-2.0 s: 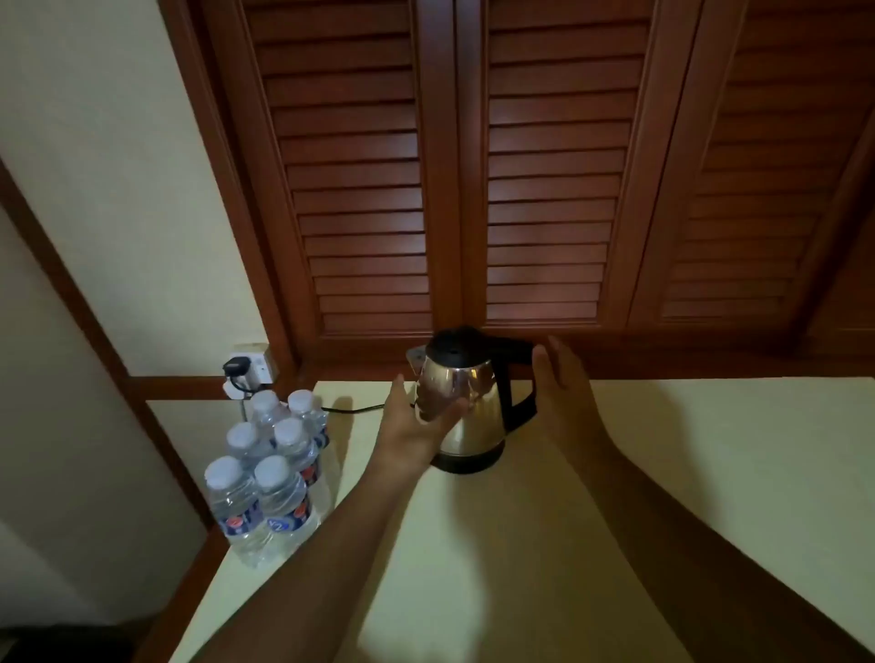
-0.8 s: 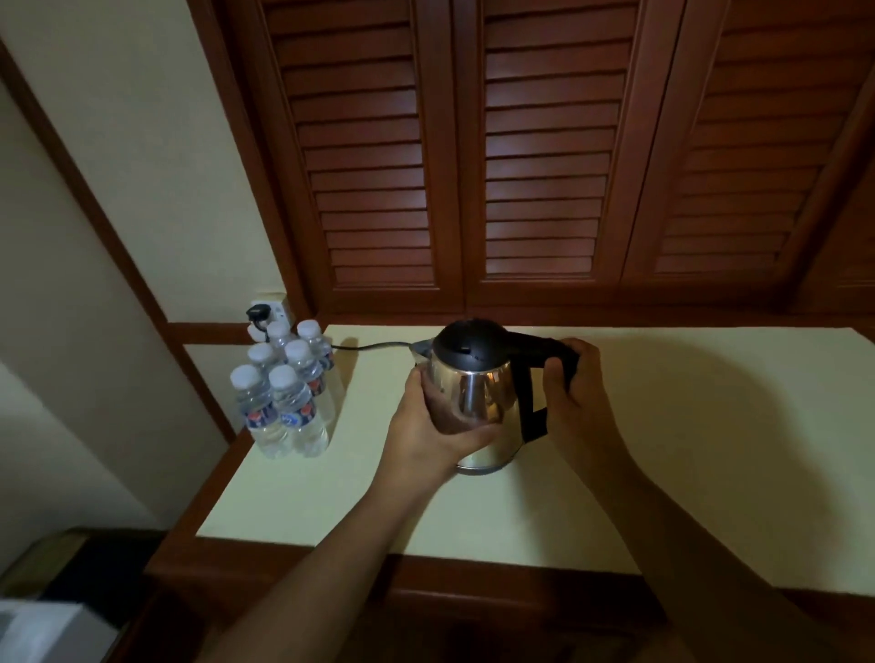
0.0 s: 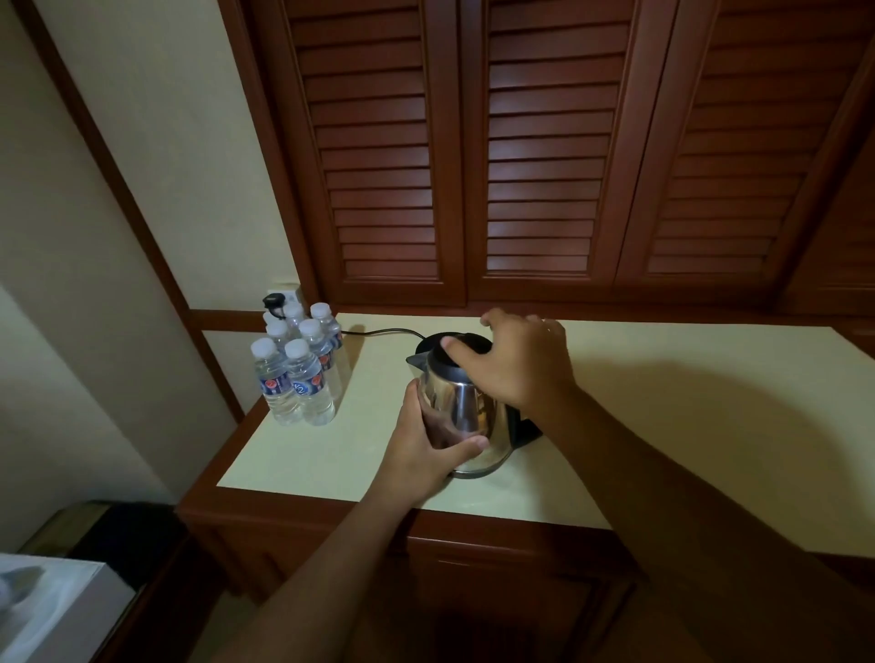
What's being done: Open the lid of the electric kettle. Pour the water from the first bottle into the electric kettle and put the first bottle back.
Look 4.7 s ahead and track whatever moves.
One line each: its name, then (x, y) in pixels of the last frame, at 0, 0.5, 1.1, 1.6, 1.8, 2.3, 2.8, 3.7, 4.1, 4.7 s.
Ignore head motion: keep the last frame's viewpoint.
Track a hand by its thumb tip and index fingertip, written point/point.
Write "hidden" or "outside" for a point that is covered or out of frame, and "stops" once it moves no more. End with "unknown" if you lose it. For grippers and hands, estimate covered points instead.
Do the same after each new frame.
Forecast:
small water bottle with blue label: (309, 383) (309, 383) (309, 383) (309, 383) (309, 383) (309, 383) (308, 385) (354, 411) (400, 427) (435, 464)
white bottle cap: (297, 349) (297, 349) (297, 349) (297, 349) (297, 349) (297, 349) (295, 348) (339, 351) (388, 367) (502, 451)
left hand: (488, 443)/(441, 380) (490, 442)/(441, 379) (487, 446)/(446, 382) (447, 453)/(403, 403) (416, 462)/(391, 417) (311, 424)/(298, 390) (266, 389)/(267, 370) (355, 419)/(361, 416) (394, 433)/(395, 439) (454, 468)/(449, 452)
right hand: (450, 333)/(483, 322) (458, 334)/(478, 335) (560, 349)/(533, 351) (504, 470)/(516, 422) (475, 468)/(474, 426) (341, 414)/(338, 391) (284, 350)/(294, 338) (304, 344)/(355, 361) (390, 368)/(375, 363) (499, 453)/(496, 443)

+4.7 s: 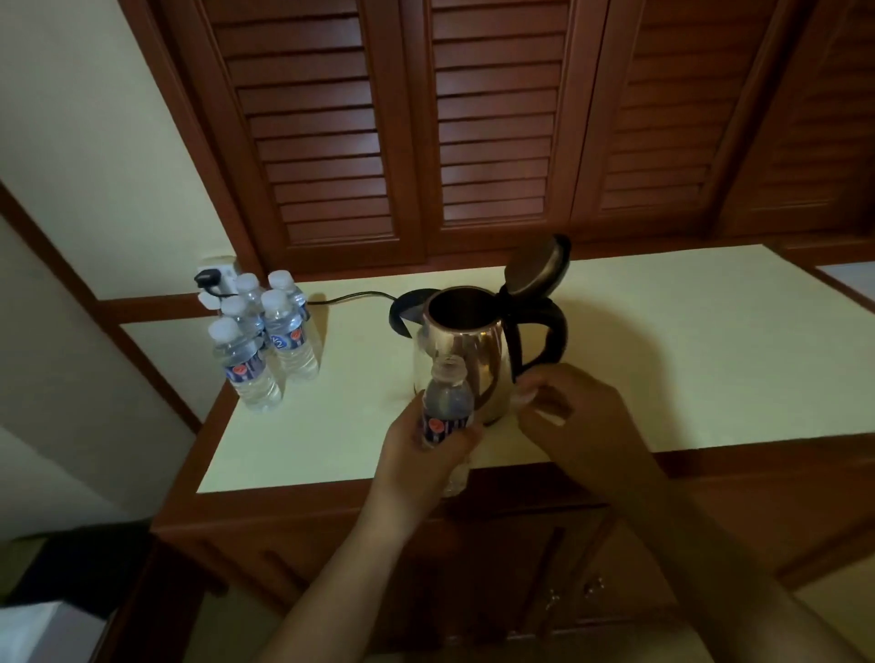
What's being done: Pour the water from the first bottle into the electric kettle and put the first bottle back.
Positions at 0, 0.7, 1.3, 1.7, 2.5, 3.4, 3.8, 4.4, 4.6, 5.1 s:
small water bottle with blue label: (446, 424) (455, 429) (412, 338) (404, 313) (402, 302) (417, 286) (422, 285) (468, 422) (483, 441) (500, 436)
white bottle cap: (524, 398) (529, 428) (529, 428) (529, 428) (529, 428) (529, 428) (529, 428) (531, 428) (535, 417) (534, 384)
left hand: (478, 424)/(468, 409) (491, 427)/(477, 406) (441, 350)/(421, 339) (431, 336)/(397, 315) (407, 331)/(389, 291) (374, 305)/(392, 268) (381, 300)/(393, 263) (496, 424)/(469, 401) (512, 447)/(490, 421) (533, 456)/(517, 425)
right hand: (522, 400)/(517, 391) (557, 415)/(561, 381) (542, 416)/(551, 377) (542, 415)/(550, 377) (543, 416)/(551, 378) (543, 416)/(551, 379) (544, 416)/(551, 378) (512, 431)/(523, 407) (524, 420)/(529, 411) (540, 388)/(533, 373)

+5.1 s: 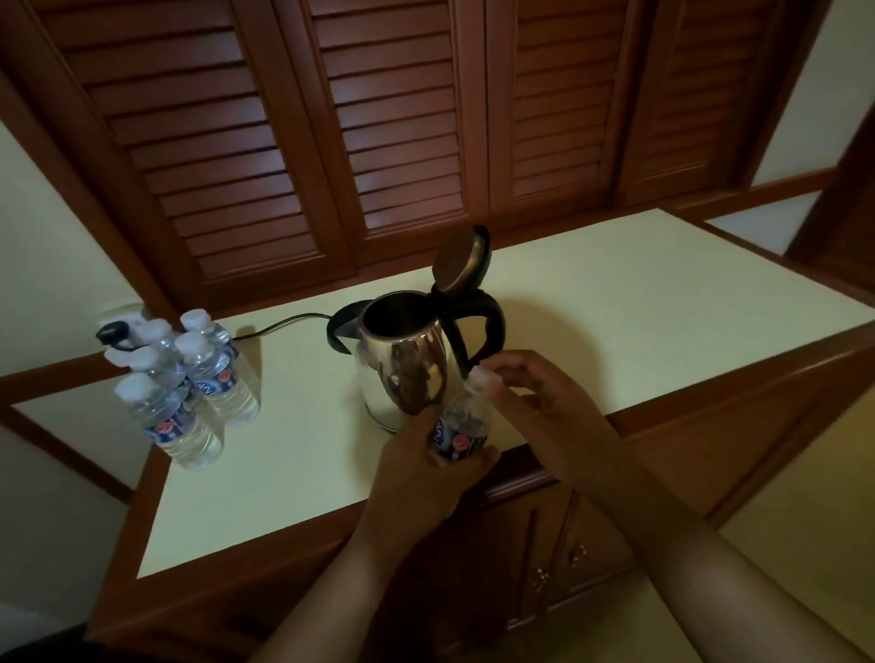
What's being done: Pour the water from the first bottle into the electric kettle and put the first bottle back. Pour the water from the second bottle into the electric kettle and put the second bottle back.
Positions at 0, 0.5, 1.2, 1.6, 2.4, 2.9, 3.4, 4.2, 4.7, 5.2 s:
small water bottle with blue label: (458, 436) (501, 431) (624, 363) (698, 273) (671, 187) (673, 181) stops
small water bottle with blue label: (170, 422) (170, 422) (170, 422) (170, 422) (170, 422) (170, 422) (170, 422) (170, 422) (155, 426) (213, 433)
white bottle cap: (480, 377) (533, 380) hidden hidden (678, 158) (679, 150) stops
white bottle cap: (134, 387) (134, 387) (134, 387) (134, 387) (134, 387) (134, 387) (134, 387) (134, 387) (122, 384) (199, 380)
left hand: (494, 448)/(473, 421) (531, 461)/(527, 437) (642, 392)/(642, 364) (720, 304)/(696, 262) (684, 200)/(666, 191) (683, 205)/(653, 196) (604, 265)/(612, 237) (313, 437)/(291, 408) (130, 452)/(101, 430) (252, 412)/(215, 392)
right hand: (486, 379)/(477, 366) (537, 383)/(523, 368) (650, 300)/(689, 352) (718, 216)/(756, 257) (745, 213)/(700, 233) (730, 218)/(700, 231) (645, 248)/(625, 231) (375, 401)/(341, 380) (108, 396)/(117, 377) (153, 398)/(198, 383)

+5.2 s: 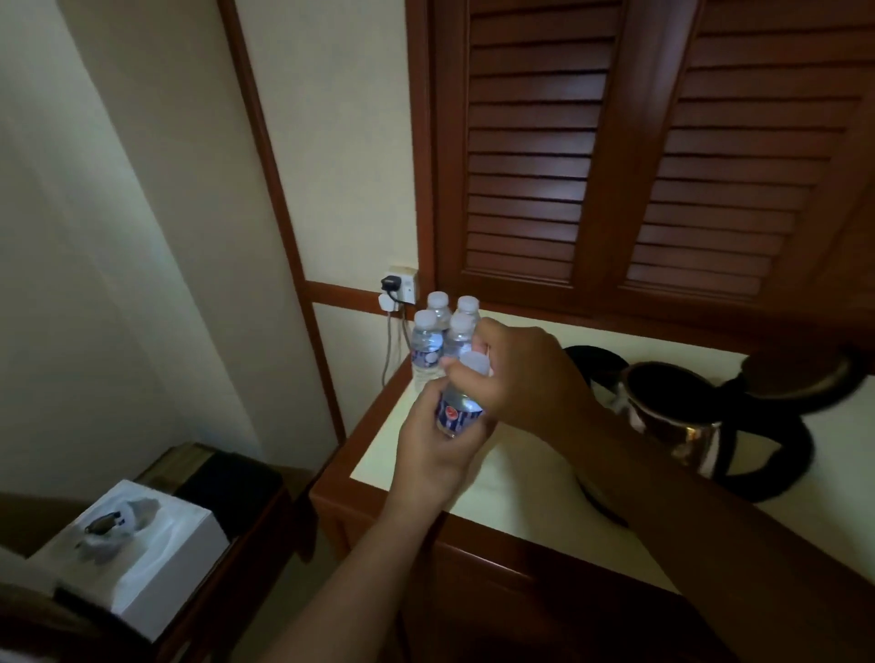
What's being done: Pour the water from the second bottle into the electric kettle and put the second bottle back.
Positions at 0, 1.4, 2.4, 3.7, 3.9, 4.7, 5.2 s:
small water bottle with blue label: (459, 409) (648, 526) (621, 393) (611, 356) (609, 352) (630, 341) (601, 397)
white bottle cap: (474, 362) (741, 569) hidden hidden hidden hidden (772, 552)
left hand: (497, 410)/(473, 376) (669, 536)/(663, 494) (656, 420)/(634, 394) (597, 365)/(617, 330) (590, 360)/(621, 320) (601, 344)/(645, 326) (631, 422)/(604, 387)
right hand: (444, 361)/(474, 365) (718, 570)/(721, 569) (734, 547)/(754, 505) (755, 557)/(756, 505) (745, 549)/(756, 504) (741, 548)/(757, 506) (757, 547)/(755, 531)

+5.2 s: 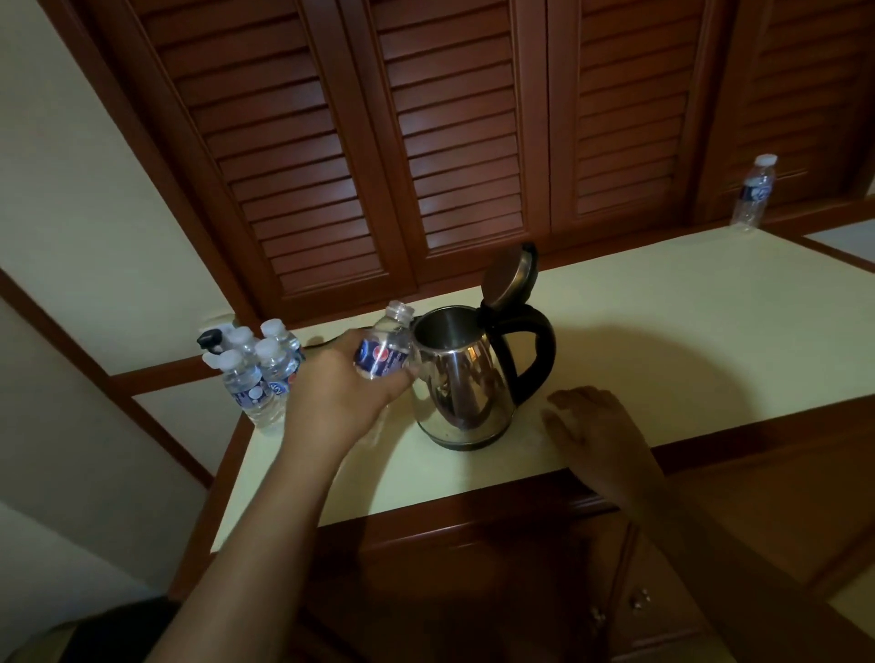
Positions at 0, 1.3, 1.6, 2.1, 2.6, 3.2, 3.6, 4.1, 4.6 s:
small water bottle with blue label: (379, 357) (531, 423) (600, 403) (747, 279) (785, 220) (732, 207) (726, 207) (729, 199) (729, 199)
white bottle cap: (552, 411) (546, 358) (615, 335) (731, 237) (800, 179) (737, 177) (732, 176) (738, 167) (738, 167)
left hand: (416, 366)/(385, 348) (561, 430)/(555, 397) (616, 404)/(627, 407) (767, 291)/(739, 289) (795, 236)/(780, 220) (756, 214)/(722, 212) (747, 225)/(717, 221) (745, 237)/(720, 228) (641, 325)/(628, 296)
right hand: (548, 413)/(552, 403) (557, 366)/(536, 344) (623, 341)/(596, 328) (754, 231)/(792, 265) (851, 174)/(825, 212) (838, 233)/(778, 256) (836, 232)/(779, 253) (805, 253)/(773, 260) (678, 296)/(644, 277)

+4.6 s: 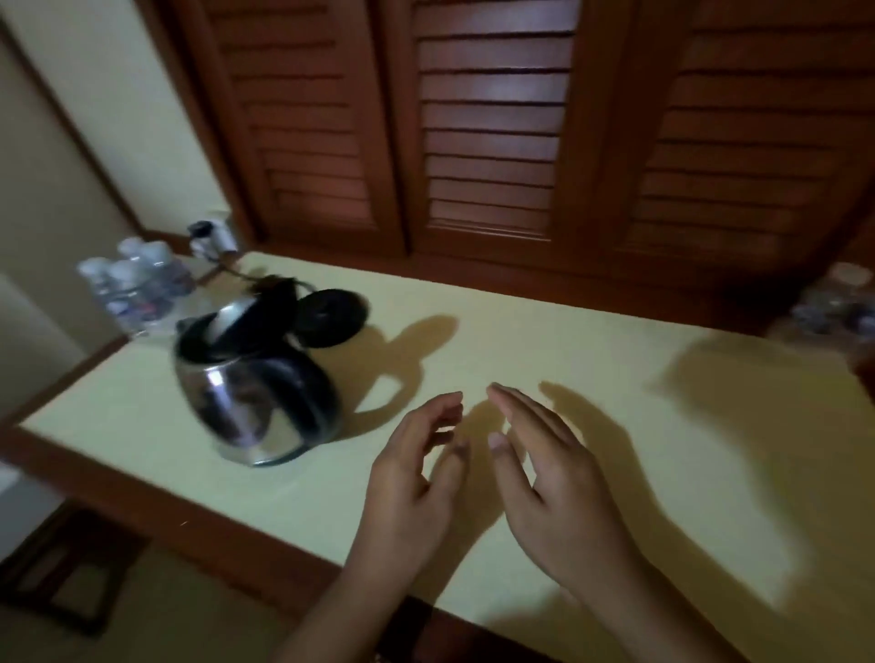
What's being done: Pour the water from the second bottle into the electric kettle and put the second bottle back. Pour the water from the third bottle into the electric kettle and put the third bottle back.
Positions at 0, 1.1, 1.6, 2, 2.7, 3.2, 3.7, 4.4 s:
small water bottle with blue label: (141, 297) (130, 306) (89, 337) (68, 400) (158, 432) (164, 441) (146, 360) (184, 318)
white bottle cap: (123, 271) (110, 264) (59, 293) outside (261, 481) (292, 482) stops
left hand: (454, 441)/(459, 397) (38, 331)/(40, 304) (103, 358)/(82, 310) (41, 423)/(87, 407) (95, 457)/(126, 423) (100, 468)/(151, 423) (122, 383)/(130, 349) (151, 353)/(162, 309)
right hand: (493, 438)/(488, 385) (89, 262)/(110, 248) (15, 288)/(60, 290) outside (244, 484)/(250, 476) (281, 481)/(314, 470) (308, 491)/(364, 447) (320, 494)/(366, 456)

